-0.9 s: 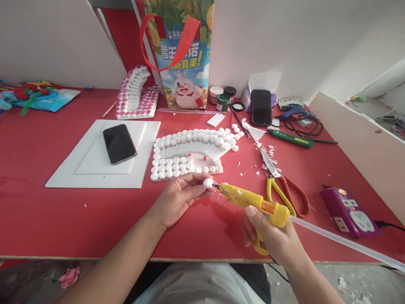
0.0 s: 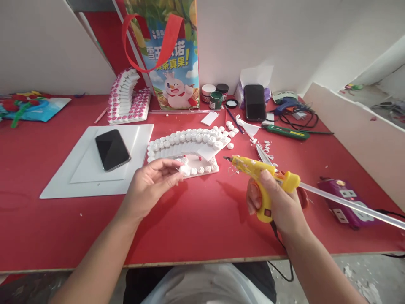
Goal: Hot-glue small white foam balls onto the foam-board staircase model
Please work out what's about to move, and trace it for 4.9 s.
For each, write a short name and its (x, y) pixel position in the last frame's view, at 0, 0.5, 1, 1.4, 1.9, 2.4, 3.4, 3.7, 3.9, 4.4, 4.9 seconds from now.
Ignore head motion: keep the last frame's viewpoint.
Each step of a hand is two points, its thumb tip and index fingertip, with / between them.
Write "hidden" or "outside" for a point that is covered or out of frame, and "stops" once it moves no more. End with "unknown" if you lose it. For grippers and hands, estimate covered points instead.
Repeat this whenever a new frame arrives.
yellow hot glue gun: (265, 175) (270, 173) (271, 172) (272, 171) (271, 171) (271, 172) (276, 170) (278, 169) (280, 168) (303, 168) (304, 167)
white foam ball: (184, 171) (191, 163) hidden hidden hidden hidden hidden hidden hidden hidden hidden
white foam ball: (230, 146) (230, 146) (230, 146) (230, 146) (230, 146) (230, 146) (230, 146) (230, 146) (230, 146) (230, 146) (229, 164)
left hand: (187, 173)/(184, 168) (189, 163)/(196, 162) (188, 164)/(197, 164) (185, 164)/(200, 165) (187, 163)/(191, 169) (190, 162)/(198, 166) (179, 163)/(197, 162) (182, 164)/(200, 163) (183, 164)/(200, 164) (231, 174)/(243, 174) (231, 155)/(233, 160)
right hand: (261, 170)/(259, 202) (267, 166)/(262, 199) (268, 167)/(262, 198) (269, 165)/(262, 198) (268, 166)/(260, 197) (267, 166)/(261, 197) (275, 162)/(263, 187) (279, 161)/(263, 187) (280, 160)/(264, 189) (310, 158)/(283, 181) (309, 158)/(286, 179)

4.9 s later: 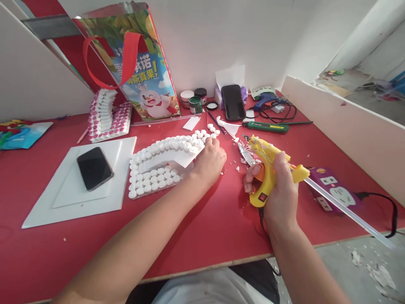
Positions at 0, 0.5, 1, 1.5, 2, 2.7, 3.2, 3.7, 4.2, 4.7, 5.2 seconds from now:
yellow hot glue gun: (273, 160) (256, 174) (233, 200) (232, 203) (226, 200) (227, 197) (226, 199) (237, 188) (242, 184) (245, 185) (246, 186)
white foam ball: (209, 166) (205, 197) (185, 189) (186, 187) (186, 184) (183, 183) (184, 183) (172, 178) (174, 170) (178, 166) (180, 167)
left hand: (214, 156)/(217, 161) (210, 201)/(215, 197) (192, 190)/(196, 183) (193, 190)/(194, 181) (190, 186)/(194, 176) (188, 185)/(189, 179) (188, 184)/(188, 178) (173, 180)/(174, 174) (176, 173)/(175, 170) (177, 170)/(179, 165) (176, 169)/(182, 168)
right hand: (276, 151)/(259, 174) (252, 165)/(236, 179) (223, 200)/(222, 220) (221, 205)/(227, 231) (211, 200)/(224, 228) (212, 196)/(226, 227) (211, 199)/(225, 232) (225, 185)/(232, 213) (233, 180)/(234, 205) (235, 183)/(235, 208) (237, 183)/(236, 208)

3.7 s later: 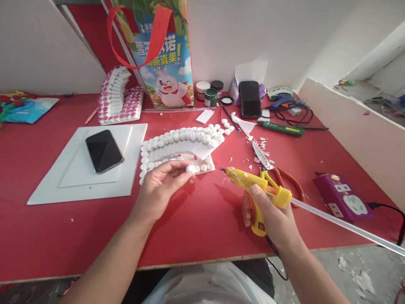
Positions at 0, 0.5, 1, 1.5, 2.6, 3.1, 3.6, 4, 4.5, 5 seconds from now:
yellow hot glue gun: (258, 187) (263, 183) (266, 184) (267, 185) (266, 183) (266, 183) (267, 183) (276, 183) (302, 182) (304, 182)
white foam ball: (191, 170) (190, 162) (193, 159) (194, 160) hidden hidden hidden hidden hidden hidden
left hand: (192, 172)/(190, 166) (191, 165)/(189, 162) (191, 162)/(193, 157) (189, 161)/(196, 161) (189, 170)/(200, 163) (187, 169)/(199, 166) (181, 169)/(200, 161) (189, 175)/(210, 171) (230, 154)/(231, 150) (230, 146)/(230, 146)
right hand: (249, 183)/(248, 211) (255, 178)/(250, 203) (258, 181)/(251, 207) (259, 182)/(252, 207) (259, 179)/(252, 202) (258, 179)/(252, 202) (259, 179)/(253, 204) (270, 177)/(256, 201) (301, 176)/(275, 193) (309, 176)/(278, 193)

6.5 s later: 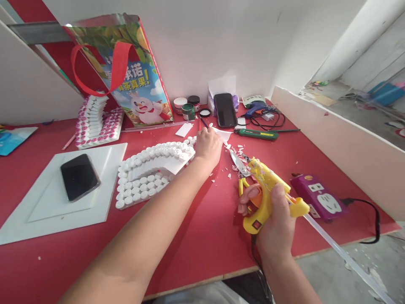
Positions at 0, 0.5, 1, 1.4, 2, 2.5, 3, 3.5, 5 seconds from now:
yellow hot glue gun: (273, 187) (272, 188) (230, 211) (217, 214) (211, 208) (213, 207) (214, 208) (216, 206) (234, 191)
white foam ball: (215, 168) (210, 161) stops
white foam ball: hidden (229, 181) (183, 192) (176, 189) (173, 188) (173, 189) (172, 186) (173, 186) hidden
left hand: (212, 140)/(214, 140) (234, 185)/(231, 179) (182, 197)/(190, 185) (174, 190)/(180, 182) (171, 189)/(181, 180) (170, 190)/(180, 181) (170, 188)/(177, 180) (169, 189)/(177, 180) (175, 175)/(181, 177)
right hand: (278, 180)/(251, 199) (277, 183)/(250, 202) (222, 209)/(214, 225) (205, 214)/(208, 236) (193, 209)/(209, 240) (193, 210)/(214, 246) (196, 210)/(215, 244) (198, 209)/(216, 243) (224, 186)/(223, 217)

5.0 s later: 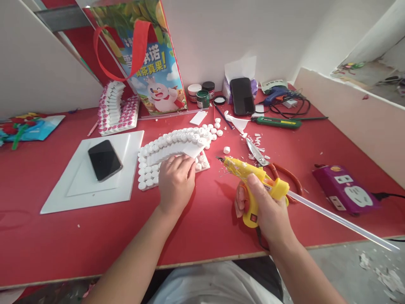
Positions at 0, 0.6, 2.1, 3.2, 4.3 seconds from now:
yellow hot glue gun: (256, 177) (256, 177) (253, 176) (251, 174) (267, 175)
left hand: (192, 162)/(198, 164) (192, 164)/(202, 163) (186, 170)/(198, 164) (169, 153)/(164, 130) (222, 120)/(216, 119)
right hand: (246, 171)/(243, 202) (246, 171)/(242, 203) (243, 170)/(239, 201) (243, 167)/(234, 186) (257, 168)/(238, 191)

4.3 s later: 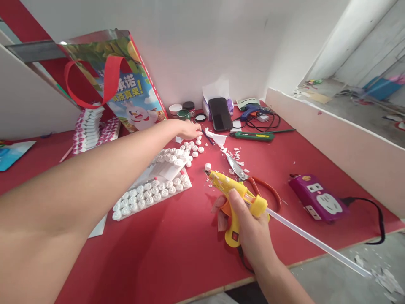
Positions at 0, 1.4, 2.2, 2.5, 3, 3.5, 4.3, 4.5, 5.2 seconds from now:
yellow hot glue gun: (239, 193) (269, 189) (267, 188) (268, 188) (267, 189) (230, 211) (209, 221) (213, 216) (205, 213)
white foam ball: hidden hidden hidden hidden (215, 196) (173, 198) (173, 200) (174, 198) (169, 198)
pile of loose white foam balls: (193, 147) (210, 176) (207, 176) stops
left hand: (201, 136)/(197, 134) (203, 164)/(211, 168) (215, 168)/(214, 170) (216, 170)/(217, 169) (218, 194)/(214, 194) (172, 201)/(179, 189) (171, 204)/(174, 192) (173, 203)/(174, 191) (165, 202)/(172, 189)
right hand: (228, 187)/(214, 211) (270, 182)/(247, 196) (270, 182)/(245, 197) (269, 180)/(245, 197) (267, 181)/(247, 198) (221, 206)/(213, 223) (194, 221)/(203, 249) (197, 222)/(208, 247) (186, 211)/(205, 245)

